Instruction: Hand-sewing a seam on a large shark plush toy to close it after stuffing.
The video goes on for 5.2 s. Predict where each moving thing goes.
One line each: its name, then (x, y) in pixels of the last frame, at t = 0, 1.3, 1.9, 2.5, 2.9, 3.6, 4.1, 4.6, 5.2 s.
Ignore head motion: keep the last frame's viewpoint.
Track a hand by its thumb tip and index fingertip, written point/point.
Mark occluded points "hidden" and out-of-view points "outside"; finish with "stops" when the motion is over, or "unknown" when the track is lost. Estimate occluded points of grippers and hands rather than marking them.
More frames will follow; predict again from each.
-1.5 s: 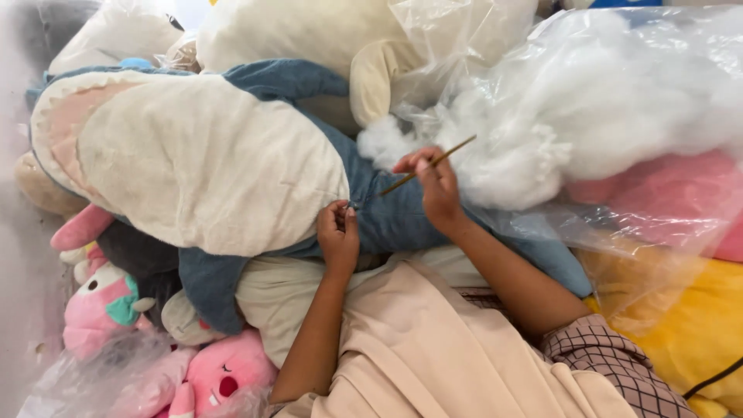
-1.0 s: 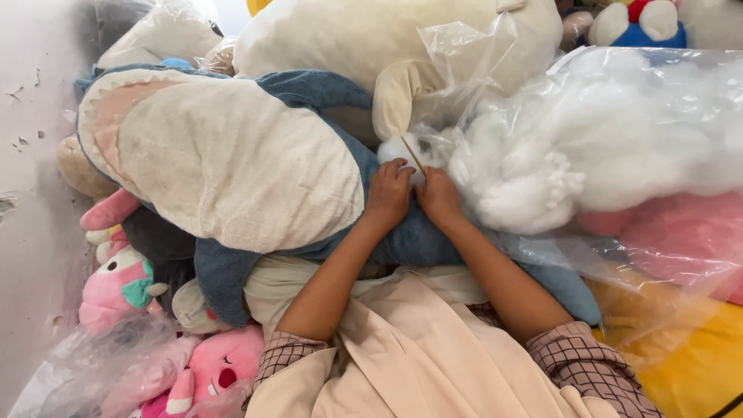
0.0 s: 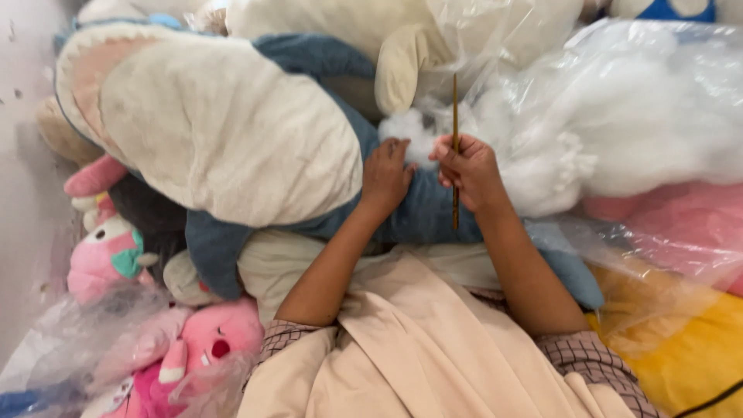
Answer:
thin brown wooden stick: (455, 153) (452, 152) (416, 184) (405, 189) (403, 190) (450, 149) (447, 152) (466, 160) (460, 161)
small tuft of white stuffing: (434, 152) (379, 184) (373, 186) hidden hidden hidden hidden hidden hidden
left hand: (415, 166)/(407, 142) (366, 187)/(369, 188) (367, 189)/(369, 189) (367, 188)/(369, 189) (368, 189)/(370, 189) (369, 192)/(369, 190) (413, 173)/(410, 154) (424, 149)/(424, 145) (438, 159)/(435, 155)
right hand: (439, 148)/(443, 146) (441, 148)/(423, 152) (400, 180)/(395, 183) (395, 185)/(389, 186) (391, 190)/(388, 188) (438, 162)/(444, 151) (437, 161)/(437, 160) (452, 151)/(450, 155) (446, 153)/(445, 155)

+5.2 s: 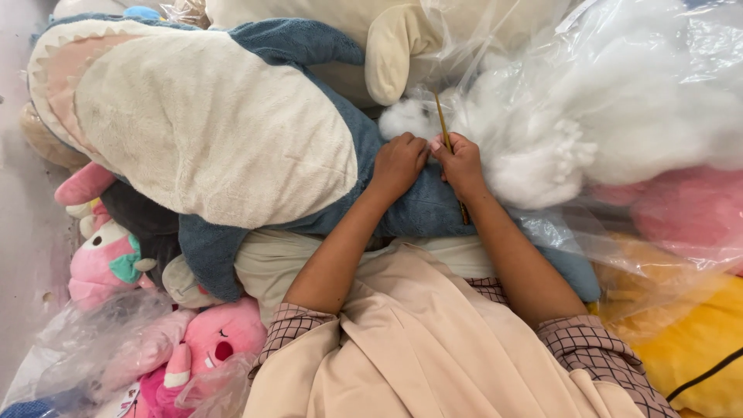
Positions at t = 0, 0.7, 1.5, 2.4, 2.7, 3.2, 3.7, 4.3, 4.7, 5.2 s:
thin brown wooden stick: (449, 151) (376, 173) (370, 158) (362, 172) (361, 173) (430, 157) (380, 186) (413, 149) (407, 144) (423, 139)
left hand: (427, 150)/(424, 146) (370, 192)/(357, 195) (353, 184)/(360, 190) (354, 186)/(356, 190) (355, 183)/(358, 187) (341, 186)/(350, 196) (345, 186)/(351, 190) (353, 193)/(355, 195) (360, 188)/(359, 189) (413, 156)/(410, 130)
right hand: (435, 143)/(434, 146) (376, 186)/(378, 180) (370, 182)/(369, 173) (362, 191)/(358, 162) (363, 190)/(360, 166) (418, 154)/(407, 166) (366, 184)/(363, 185) (416, 128)/(401, 150) (411, 156)/(412, 149) (424, 150)/(425, 147)

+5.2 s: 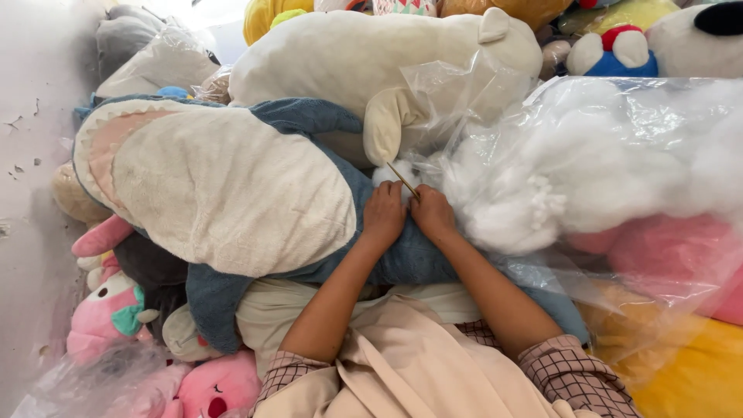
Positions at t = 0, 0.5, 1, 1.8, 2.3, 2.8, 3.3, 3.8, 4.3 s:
thin brown wooden stick: (412, 192) (418, 188) (430, 191) (369, 220) (362, 229) (416, 211) (380, 239) (377, 239) (425, 228)
small tuft of white stuffing: hidden hidden (409, 186) (358, 233) (352, 230) (358, 235) hidden hidden hidden
left hand: (403, 206)/(400, 183) (405, 198)/(407, 197) (410, 207)/(400, 186) (352, 235)/(356, 230) (350, 236)/(351, 228) stops
right hand: (414, 201)/(415, 198) (410, 193)/(410, 194) (412, 180)/(414, 181) (370, 231)/(366, 227) (368, 247)/(363, 227) (407, 204)/(390, 213) (369, 237)/(365, 239) (368, 239)/(372, 239) (420, 219)/(419, 227)

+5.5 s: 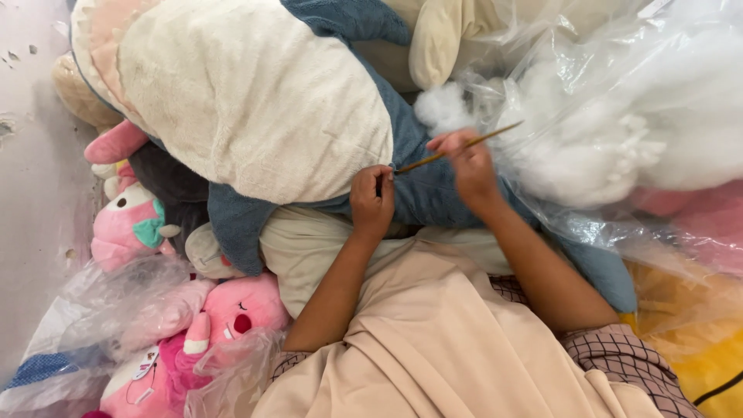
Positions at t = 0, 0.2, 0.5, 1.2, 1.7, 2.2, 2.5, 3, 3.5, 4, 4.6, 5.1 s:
thin brown wooden stick: (457, 147) (482, 131) (453, 121) (481, 141) (486, 143) (399, 155) (391, 172) (471, 146) (417, 171) (426, 168) (424, 170) (456, 116)
left hand: (388, 171)/(392, 172) (389, 168)/(393, 168) (415, 155)/(409, 140) (455, 120)/(455, 125) (427, 153)/(416, 113) (384, 169)/(385, 170) (379, 170)/(383, 169) (377, 166)/(374, 161) (377, 167)/(374, 165) (378, 167)/(376, 170) stops
right hand: (446, 138)/(435, 153) (463, 103)/(457, 120) (450, 130)/(452, 128) (460, 121)/(462, 123) (458, 129)/(458, 127) (400, 160)/(399, 160) (394, 186)/(388, 150) (464, 131)/(442, 142) (408, 168)/(403, 171) (416, 161)/(409, 168) (417, 161)/(406, 173) (438, 100)/(442, 119)

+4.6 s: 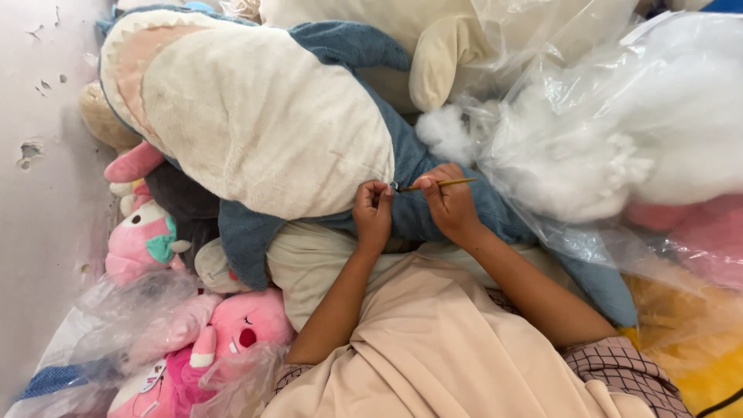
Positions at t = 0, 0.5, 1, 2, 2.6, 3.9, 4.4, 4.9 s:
thin brown wooden stick: (430, 185) (460, 134) (456, 145) (454, 154) (400, 188) (449, 160) (420, 176) (494, 135)
left hand: (387, 186)/(385, 188) (390, 186)/(387, 185) (414, 180)/(411, 169) (396, 185)/(380, 184) (395, 194)/(395, 192) (391, 192)/(390, 189) (390, 192)/(391, 189) (398, 195)/(399, 193)
right hand: (423, 177)/(412, 188) (442, 119)/(447, 137) (447, 143)/(446, 141) (443, 164)/(440, 157) (404, 193)/(396, 173) (440, 150)/(434, 162) (413, 170)/(414, 178) (497, 114)/(481, 132)

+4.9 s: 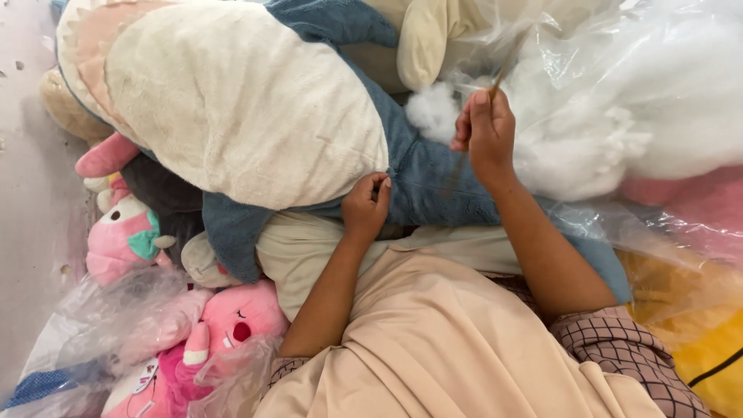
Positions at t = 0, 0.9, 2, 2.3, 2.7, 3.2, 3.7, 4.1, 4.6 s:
thin brown wooden stick: (483, 114) (460, 149) (470, 147) (464, 155) (463, 153) (464, 154) (454, 150) (447, 155) (456, 151)
small tuft of white stuffing: hidden hidden (448, 129) (431, 134) (427, 137) (418, 128) (418, 136) (427, 144) (418, 140)
left hand: (386, 180)/(387, 178) (427, 146)/(435, 121) (447, 136)/(449, 122) (427, 125)/(433, 123) (436, 132)/(435, 131) (411, 126)/(419, 124) (411, 139)/(409, 116) (422, 143)/(427, 145) (412, 142)/(417, 139)
right hand: (485, 91)/(469, 111) (440, 135)/(439, 134) (456, 128)/(454, 130) (441, 138)/(442, 131) (438, 136)/(442, 139) (447, 134)/(447, 140) (430, 137)/(435, 122) (430, 140)/(425, 139) (437, 143)/(434, 120)

